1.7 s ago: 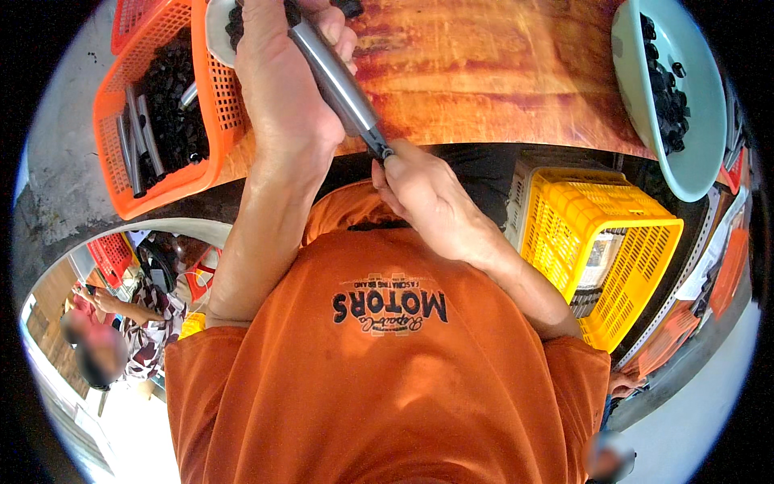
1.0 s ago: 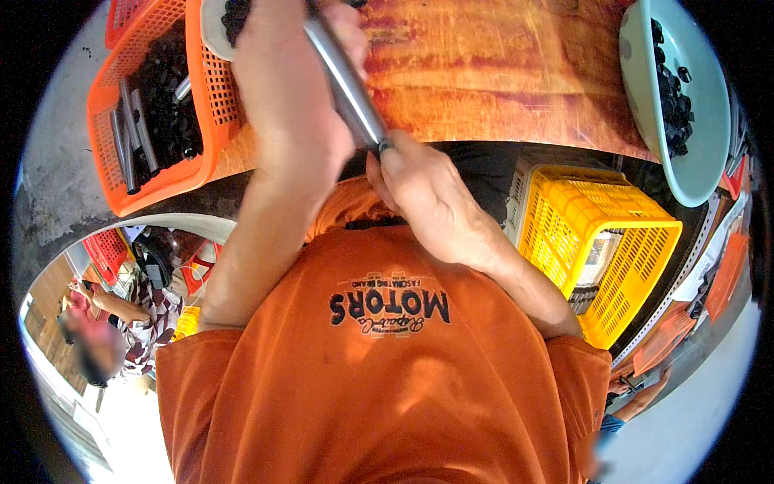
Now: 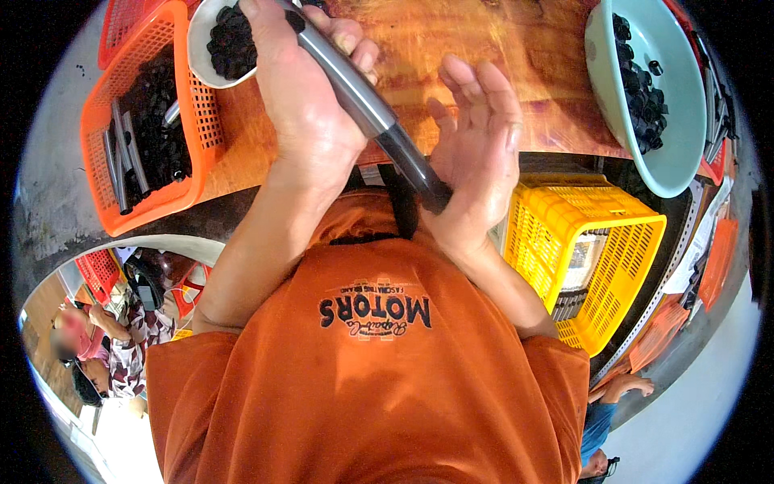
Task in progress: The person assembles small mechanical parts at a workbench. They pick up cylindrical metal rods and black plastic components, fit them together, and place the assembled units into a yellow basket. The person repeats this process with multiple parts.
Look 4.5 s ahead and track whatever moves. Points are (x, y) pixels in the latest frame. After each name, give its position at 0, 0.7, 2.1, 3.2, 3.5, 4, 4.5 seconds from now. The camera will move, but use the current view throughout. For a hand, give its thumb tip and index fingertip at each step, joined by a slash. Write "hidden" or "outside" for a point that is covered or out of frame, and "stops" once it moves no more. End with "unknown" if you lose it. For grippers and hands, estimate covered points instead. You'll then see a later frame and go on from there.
gray metal tube: (339, 70) (410, 57) (382, 62) (359, 60) (368, 63) (357, 60) (363, 61)
long black plastic insert: (414, 167) (463, 169) hidden hidden hidden hidden (409, 161)
left hand: (253, 1)/(316, 20) outside/(410, 9) (275, 8)/(380, 20) (257, 7)/(361, 17) (265, 8)/(365, 22) (263, 5)/(355, 24) outside/(359, 19)
right hand: (509, 126)/(484, 67) (535, 203)/(557, 49) (405, 158)/(435, 141) (387, 155)/(408, 137) (389, 159)/(417, 141) (383, 157)/(410, 138) (409, 155)/(430, 129)

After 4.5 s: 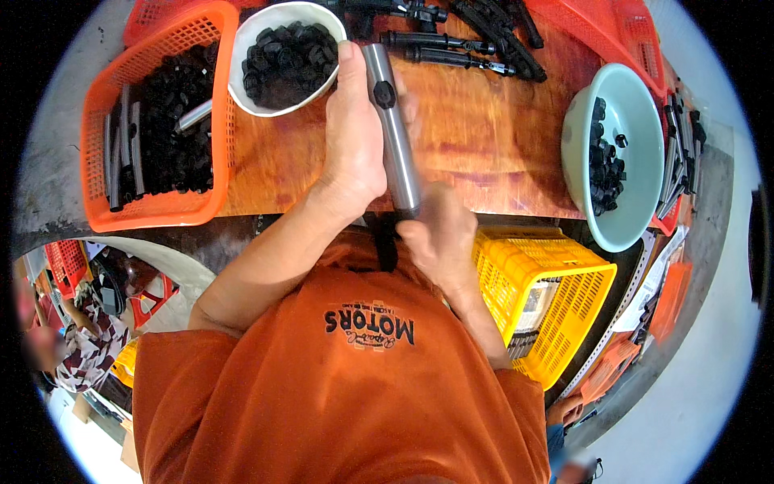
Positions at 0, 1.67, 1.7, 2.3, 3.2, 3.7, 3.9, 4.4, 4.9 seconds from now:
gray metal tube: (392, 126) (384, 137) (384, 138) (364, 157) (304, 197) (341, 196) (360, 194) (382, 196) (395, 200)
long black plastic insert: (408, 214) (399, 219) (399, 221) (373, 243) (315, 274) (346, 275) (363, 277) (382, 277) (389, 281)
black oval button: hidden hidden hidden hidden hidden (361, 161) (369, 161) (393, 168) (408, 170)
left hand: (339, 45)/(395, 86) (349, 66)/(389, 91) (347, 67)/(390, 91) (336, 82)/(384, 111) (271, 137)/(314, 149) (311, 126)/(346, 145) (331, 125)/(365, 138) (362, 123)/(394, 139) (392, 126)/(411, 148)
right hand: (412, 211)/(425, 188) (385, 233)/(418, 210) (383, 234)/(416, 212) (373, 241)/(406, 218) (279, 56)/(296, 32) (366, 173)/(370, 154) (381, 173)/(382, 153) (401, 199)/(405, 167) (408, 202)/(417, 168)

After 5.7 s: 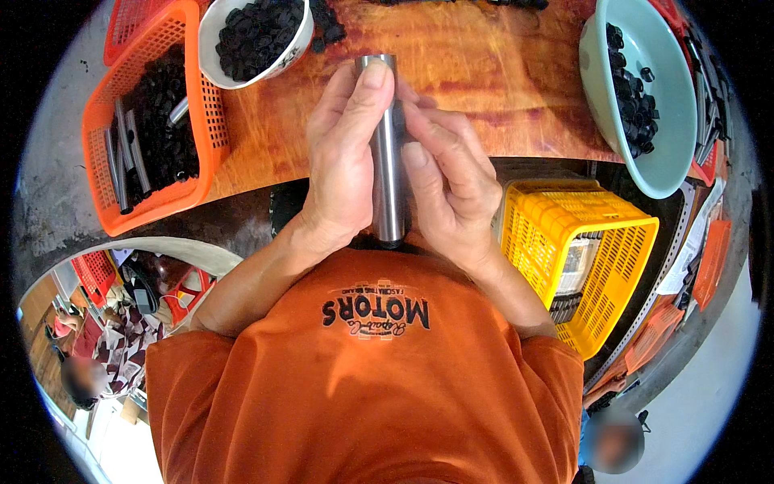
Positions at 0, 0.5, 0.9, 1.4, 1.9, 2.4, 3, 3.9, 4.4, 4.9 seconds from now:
gray metal tube: (387, 150) (386, 150) (388, 151) (445, 168) (448, 155) (445, 154) (449, 152) (435, 157) stops
left hand: (373, 67)/(398, 86) (362, 66)/(401, 89) (374, 69)/(404, 94) (451, 127)/(442, 136) (464, 121)/(428, 131) (468, 120)/(433, 131) (482, 80)/(493, 46) (475, 80)/(494, 40) (482, 79)/(504, 41) (481, 83)/(500, 42)
right hand: (407, 146)/(405, 112) (394, 167)/(403, 112) (366, 212)/(405, 113) (449, 188)/(450, 142) (458, 167)/(451, 142) (450, 166)/(428, 191) (469, 162)/(438, 188) (455, 166)/(422, 186) stops

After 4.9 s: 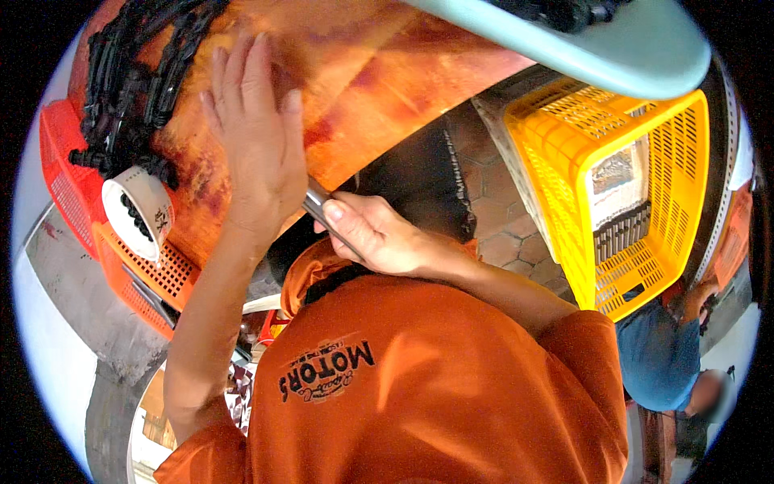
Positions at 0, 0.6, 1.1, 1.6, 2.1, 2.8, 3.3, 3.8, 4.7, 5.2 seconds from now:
gray metal tube: (317, 203) (306, 198) (235, 174) (193, 216) (206, 214) (217, 209) (216, 221) (211, 243) (229, 273) (243, 296)
black oval button: hidden hidden hidden hidden hidden (205, 195) (188, 193) (192, 219) (238, 283) (253, 307)
black round end cap: hidden hidden hidden hidden hidden hidden hidden hidden (188, 252) (194, 328)
left hand: (294, 93)/(266, 35) (284, 92)/(248, 39) (182, 156)/(203, 122) (180, 218)/(176, 202) (186, 205)/(198, 210) (204, 211)/(218, 204) (191, 198)/(210, 196) (178, 224)/(213, 217) (247, 310)/(237, 243) (253, 335)/(251, 266)
right hand: (328, 204)/(324, 230) (319, 193)/(320, 236) (274, 226)/(270, 194) (234, 254)/(206, 176) (248, 243)/(213, 172) (248, 241)/(212, 175) (249, 270)/(231, 188) unknown

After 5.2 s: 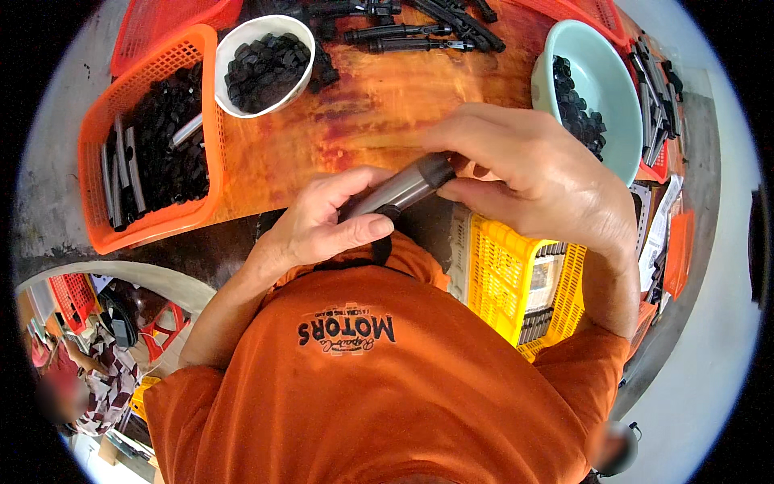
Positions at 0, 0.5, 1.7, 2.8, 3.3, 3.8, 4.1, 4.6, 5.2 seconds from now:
gray metal tube: (387, 198) (384, 193) (394, 176) (430, 211) (424, 198) (414, 213) (406, 180) (399, 180) (379, 209)
black oval button: (387, 213) (387, 203) (406, 177) (436, 200) (429, 208) (422, 216) (416, 182) (396, 188) (365, 218)
black round end cap: (438, 168) (434, 159) (460, 150) (506, 186) (487, 172) (471, 162) (462, 156) (447, 157) (418, 199)
left hand: (391, 230)/(398, 184) (389, 231)/(400, 187) (385, 208)/(393, 159) (388, 212)/(432, 207) (398, 217)/(418, 170) (403, 249)/(416, 198) (401, 208)/(391, 181) (388, 199)/(368, 208) (354, 195)/(361, 227)
right hand: (459, 186)/(454, 158) (438, 187)/(408, 142) (420, 200)/(458, 112) (598, 290)/(432, 69) (520, 126)/(434, 73) (530, 271)/(421, 53) (520, 72)/(428, 48) (505, 66)/(398, 58) (589, 71)/(430, 25)

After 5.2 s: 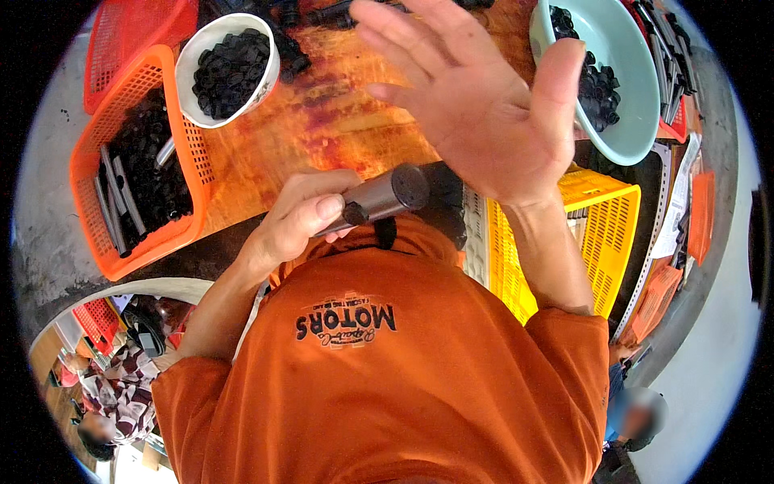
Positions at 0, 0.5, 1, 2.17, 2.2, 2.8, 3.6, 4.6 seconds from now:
gray metal tube: (369, 202) (367, 202) (356, 214) (351, 133) (351, 136) (341, 142) (329, 161) (374, 168)
black oval button: (354, 214) (349, 207) hidden (359, 144) (358, 147) (348, 146) (334, 145) (380, 169)
black round end cap: (411, 186) (400, 174) hidden (375, 87) (376, 92) (361, 100) (366, 89) (434, 140)
left hand: (334, 195)/(355, 221) (370, 255)/(360, 238) (391, 204)/(395, 180) (362, 166)/(356, 122) (361, 169)/(356, 126) (337, 172)/(352, 155) (306, 157)/(349, 180) (366, 178)/(364, 192)
right hand: (595, 18)/outside (499, 298)/(352, 34) (329, 351)/(231, 115) (357, 161)/(372, 59) (359, 163)/(373, 61) (360, 172)/(362, 100) (339, 142)/(321, 60) (413, 173)/(404, 124)

